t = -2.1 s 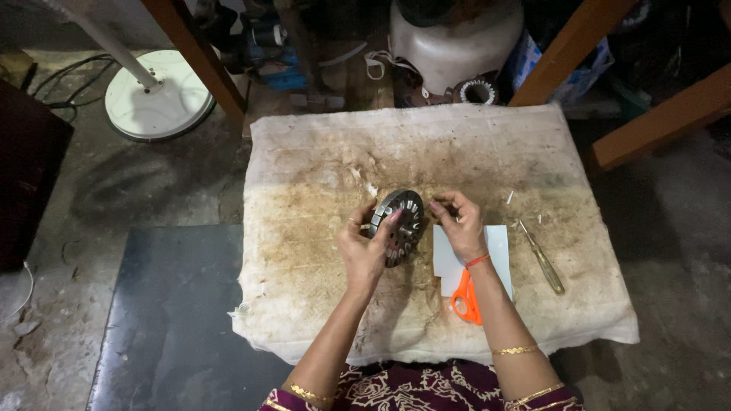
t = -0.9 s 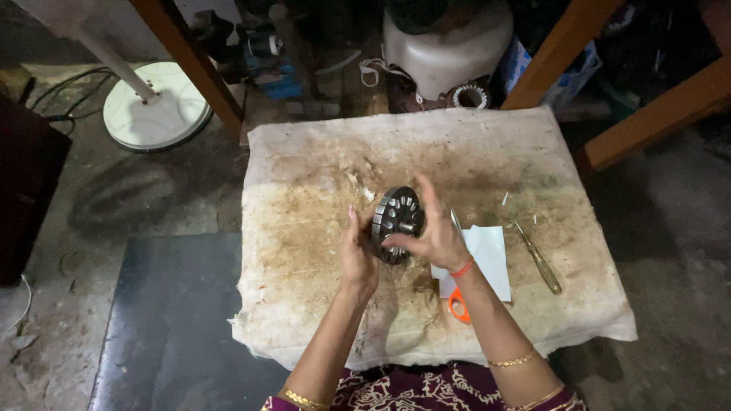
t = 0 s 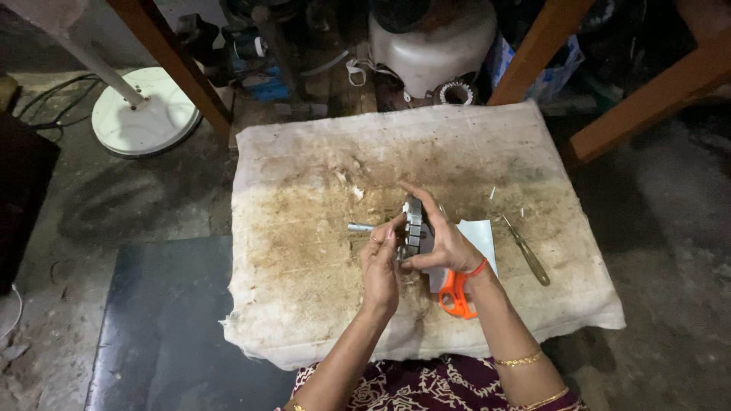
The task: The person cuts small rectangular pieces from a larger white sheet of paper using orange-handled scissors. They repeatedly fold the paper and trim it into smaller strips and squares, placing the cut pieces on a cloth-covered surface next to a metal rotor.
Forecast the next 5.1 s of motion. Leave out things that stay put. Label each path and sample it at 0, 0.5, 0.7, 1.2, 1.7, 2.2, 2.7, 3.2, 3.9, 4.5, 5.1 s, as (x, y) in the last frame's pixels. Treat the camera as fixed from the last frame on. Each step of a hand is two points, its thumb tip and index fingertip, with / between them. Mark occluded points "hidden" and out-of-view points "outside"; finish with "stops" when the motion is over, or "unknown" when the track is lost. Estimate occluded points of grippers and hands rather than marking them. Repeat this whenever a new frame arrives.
round slotted metal rotor with shaft: (413, 231) (386, 232) (385, 228) (387, 231) (386, 230) (386, 233) (386, 232) (386, 234) stops
small white paper square: (407, 207) hidden hidden hidden hidden hidden hidden (345, 214) (406, 236) (398, 237) (405, 232)
left hand: (390, 230)/(401, 216) (361, 227)/(371, 214) (356, 218)/(366, 212) (361, 215)/(367, 211) (360, 216)/(364, 215) (361, 211)/(359, 217) (366, 207)/(367, 216) (335, 202)/(341, 211) (367, 239)/(391, 238) (390, 240)/(390, 243) (404, 233)/(396, 230)
right hand: (405, 265)/(403, 183) (370, 263)/(387, 186) (369, 257)/(393, 207) (371, 254)/(384, 217) (372, 254)/(382, 218) (371, 258)/(383, 218) (370, 254)/(382, 215) (379, 251)/(396, 218) (416, 241)/(414, 232) (432, 243)/(432, 225) (455, 306)/(468, 283)

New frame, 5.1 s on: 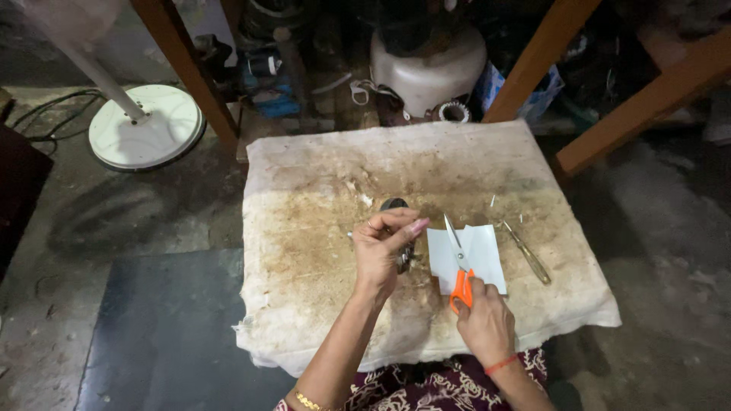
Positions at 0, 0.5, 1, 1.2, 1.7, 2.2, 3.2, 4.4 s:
orange-handled scissors: (461, 268) (457, 272) (457, 261) (450, 270) (439, 267) (440, 266) (438, 270) (450, 256)
left hand: (418, 226)/(411, 224) (407, 228)/(408, 221) (404, 222)/(400, 206) (404, 221)/(402, 207) (407, 223)/(407, 212) (410, 225)/(409, 216) stops
right hand: (461, 302)/(472, 280) (462, 294)/(463, 267) (452, 310)/(458, 265) (454, 314)/(458, 270) (441, 317)/(448, 268) (442, 318)/(447, 267) (441, 320)/(445, 274) (452, 301)/(453, 279)

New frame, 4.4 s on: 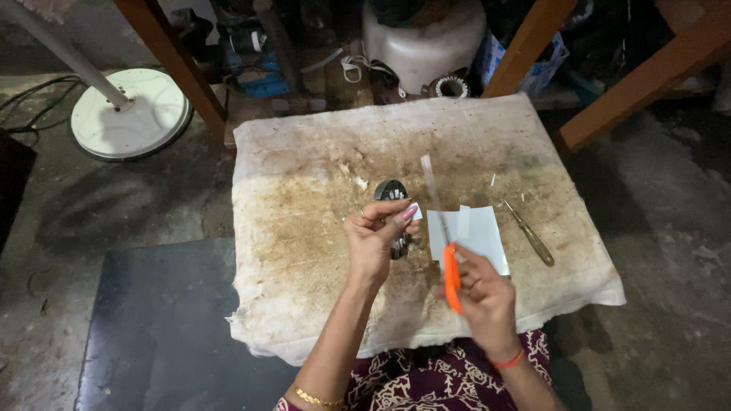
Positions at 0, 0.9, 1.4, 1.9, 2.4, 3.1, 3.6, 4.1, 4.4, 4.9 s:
orange-handled scissors: (447, 240) (480, 229) stops
small white paper square: (413, 212) (402, 226) (404, 237) (390, 233) (394, 237) (405, 229) (415, 231) (423, 232) stops
white paper strip: (464, 221) (464, 221) (468, 221) (462, 225) (463, 228) (439, 223) (441, 233) (453, 236) stops
left hand: (407, 213)/(407, 203) (405, 232)/(400, 220) (397, 233)/(400, 228) (374, 219)/(392, 225) (391, 236)/(395, 223) (399, 231)/(400, 231) (411, 233)/(410, 229) (418, 233)/(419, 231) (416, 240)/(417, 234) (412, 235)/(416, 232)
right hand: (450, 286)/(451, 263) (461, 229)/(469, 205) (454, 225)/(466, 214) (464, 215)/(467, 212) (465, 215)/(468, 210) (442, 218)/(448, 208) (440, 228)/(446, 216) (443, 238)/(454, 211) stops

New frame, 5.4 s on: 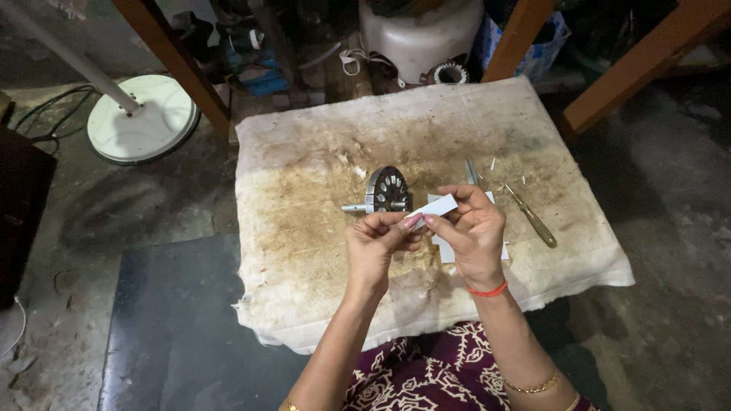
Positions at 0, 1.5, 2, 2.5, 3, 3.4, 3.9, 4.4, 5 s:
orange-handled scissors: (481, 211) (444, 234) (445, 237) (437, 246) stops
small white paper square: (415, 220) (380, 207) (381, 199) (390, 202) (401, 204) stops
white paper strip: (433, 210) (396, 195) (396, 187) (404, 190) (415, 195) stops
left hand: (408, 219)/(411, 216) (378, 206)/(378, 206) (379, 201)/(378, 197) (386, 201)/(385, 199) (395, 206)/(396, 203) stops
right hand: (430, 218)/(440, 191) (466, 257)/(467, 229) (477, 285)/(452, 243) (453, 288)/(442, 254) (455, 284)/(439, 257) (458, 286)/(440, 259) stops

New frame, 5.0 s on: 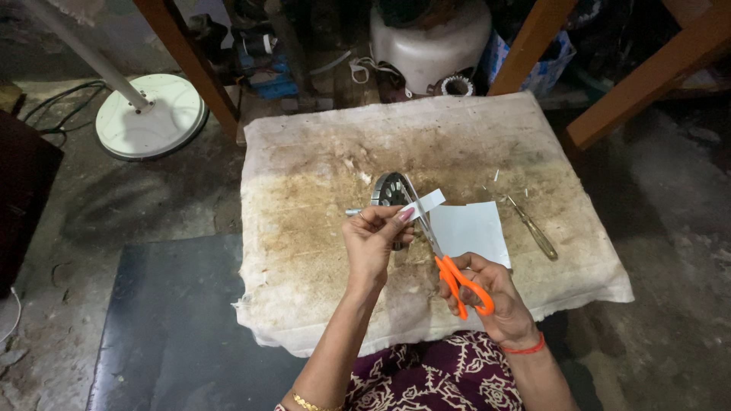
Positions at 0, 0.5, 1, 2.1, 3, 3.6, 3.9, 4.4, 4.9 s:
orange-handled scissors: (439, 253) (440, 255) (442, 255) (445, 254) (445, 254) (458, 229) stops
small white paper square: (410, 211) (409, 212) (410, 213) (417, 217) (417, 218) (404, 220) (406, 223) (411, 240) hidden
white paper strip: (424, 204) (423, 205) (423, 206) (433, 209) (428, 220) (424, 228) (424, 228) (431, 230) (432, 231)
left hand: (404, 213)/(404, 210) (403, 213)/(402, 210) (403, 214)/(402, 211) (410, 216)/(411, 214) (411, 216)/(410, 216) (400, 219)/(399, 219) (402, 221)/(402, 221) (412, 244)/(411, 234) (413, 265)/(418, 244)
right hand: (464, 293)/(447, 269) (472, 296)/(448, 271) (471, 294)/(451, 272) (469, 293)/(453, 273) (463, 292)/(451, 273) (454, 260)/(472, 244) (424, 241)/(432, 220) (422, 230)/(427, 226) (424, 231)/(430, 226)

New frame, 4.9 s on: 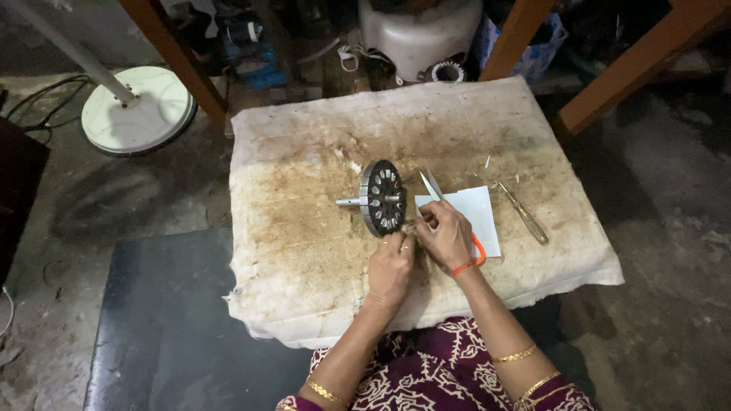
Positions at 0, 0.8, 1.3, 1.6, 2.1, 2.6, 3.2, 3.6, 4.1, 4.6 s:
left hand: (407, 253)/(411, 232) (411, 247)/(414, 226) (413, 231)/(414, 225) (418, 232)/(418, 229) (419, 237)/(417, 223) (417, 236)/(415, 223) (402, 219)/(412, 226) (412, 228)/(414, 221) stops
right hand: (418, 219)/(423, 214) (427, 217)/(426, 216) (433, 221)/(428, 230) (434, 220)/(429, 231) (434, 223)/(430, 226) (431, 225)/(428, 228) stops

